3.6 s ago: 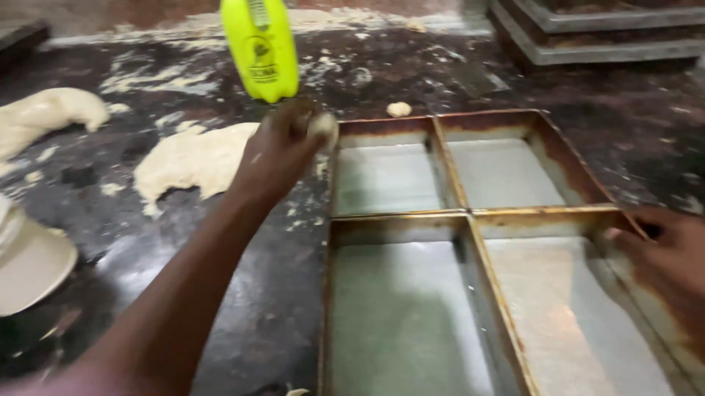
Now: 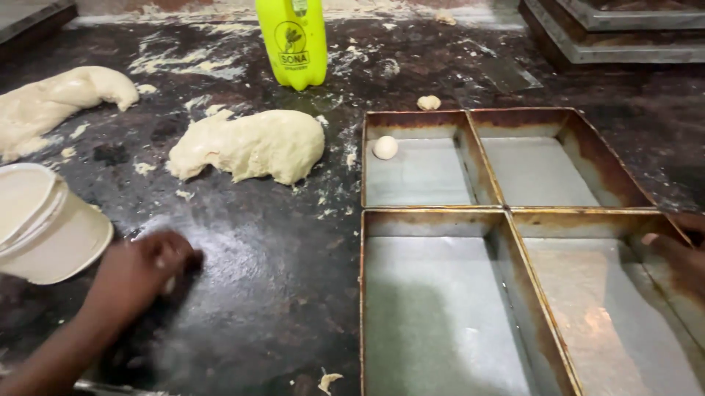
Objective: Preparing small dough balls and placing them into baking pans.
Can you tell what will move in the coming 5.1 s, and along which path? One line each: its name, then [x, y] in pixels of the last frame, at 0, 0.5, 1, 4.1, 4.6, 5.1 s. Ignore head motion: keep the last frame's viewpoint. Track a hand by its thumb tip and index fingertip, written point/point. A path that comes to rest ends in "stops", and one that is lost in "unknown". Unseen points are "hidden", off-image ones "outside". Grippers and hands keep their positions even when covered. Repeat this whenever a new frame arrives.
small dough ball: [165, 270] [219, 249] [379, 166] stops
small dough ball: hidden hidden hidden [201, 262] [187, 264] [235, 222]
left hand: [210, 249]/[208, 250] [235, 255]/[220, 243] [334, 172]/[338, 137] [184, 254]/[180, 256] [219, 244]/[229, 239] [215, 198]/[206, 200]

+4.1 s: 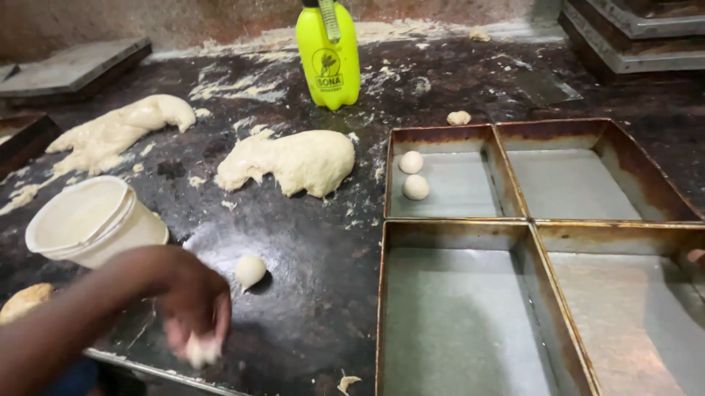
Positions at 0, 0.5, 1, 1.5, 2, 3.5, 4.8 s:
small dough ball: [250, 270] [239, 270] [283, 235] [335, 192] [410, 209] stops
left hand: [236, 261]/[233, 263] [266, 254]/[275, 249] [263, 212]/[255, 214] [334, 216]/[323, 205] [331, 216]/[333, 207] [284, 235]/[277, 233] [319, 257]/[314, 238]

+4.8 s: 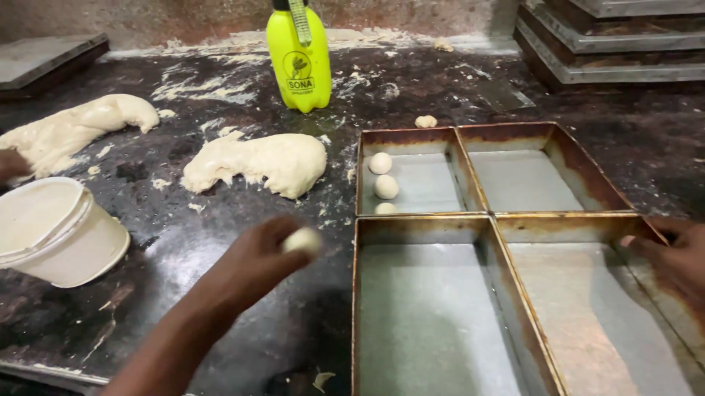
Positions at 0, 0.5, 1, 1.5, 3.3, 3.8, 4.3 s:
small dough ball: [302, 243] [396, 262] stops
small dough ball: hidden hidden hidden [193, 258] [193, 302] [235, 309] [395, 306]
left hand: [307, 261]/[301, 243] [325, 240]/[326, 222] [272, 177]/[268, 155] [206, 261]/[210, 232] [233, 272]/[232, 269] [265, 306]/[257, 285] [372, 301]/[369, 260]
right hand: [627, 244]/[624, 239] [628, 246]/[632, 247] [643, 255]/[655, 261] [605, 228]/[606, 226] unknown

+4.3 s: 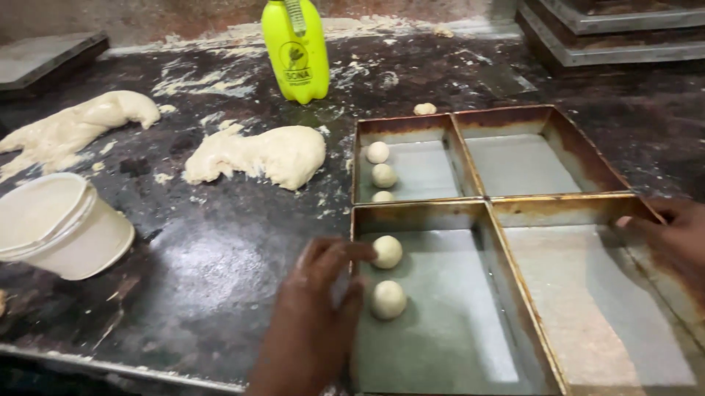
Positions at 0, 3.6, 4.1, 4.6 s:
left hand: [366, 290]/[363, 250] [290, 168]/[292, 147] [240, 293]/[263, 268] [284, 267]/[277, 262]

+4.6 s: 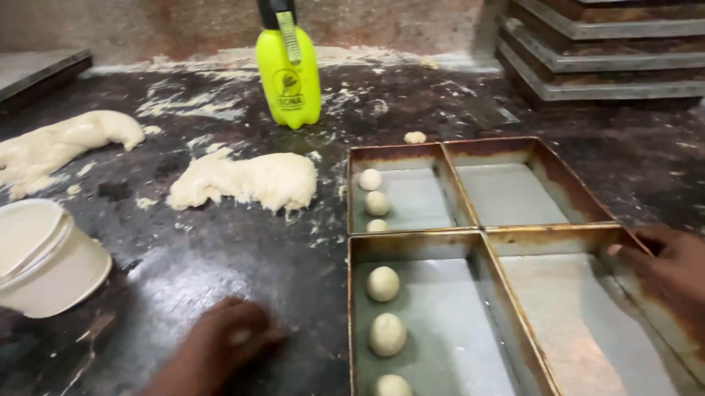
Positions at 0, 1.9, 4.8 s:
small dough ball: [239, 335] [257, 264] [399, 195]
left hand: [271, 308]/[264, 302] [265, 275]/[256, 254] [215, 277]/[207, 284]
right hand: [638, 250]/[642, 246] [631, 284]/[631, 280] unknown

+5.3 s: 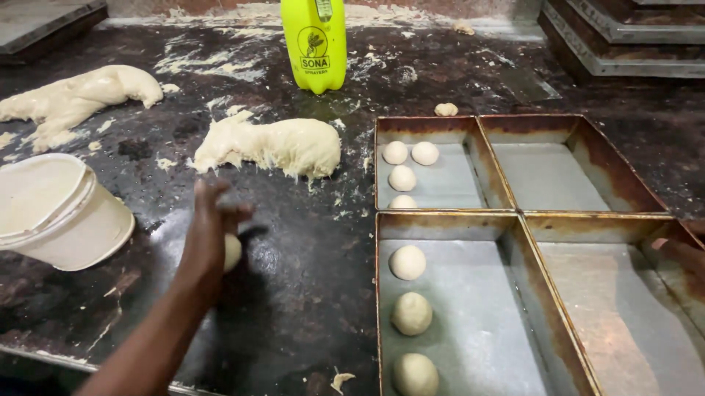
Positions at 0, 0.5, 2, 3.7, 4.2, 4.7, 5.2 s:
small dough ball: [229, 252] [317, 197] [479, 153] stops
small dough ball: hidden hidden [238, 168] [194, 222] [243, 303] [222, 268] [237, 276]
left hand: [194, 190]/[223, 194] [328, 207]/[317, 194] [234, 167]/[228, 159] [205, 223]/[203, 226] [235, 270]/[238, 250] [275, 266]/[270, 257] [270, 272]/[255, 261]

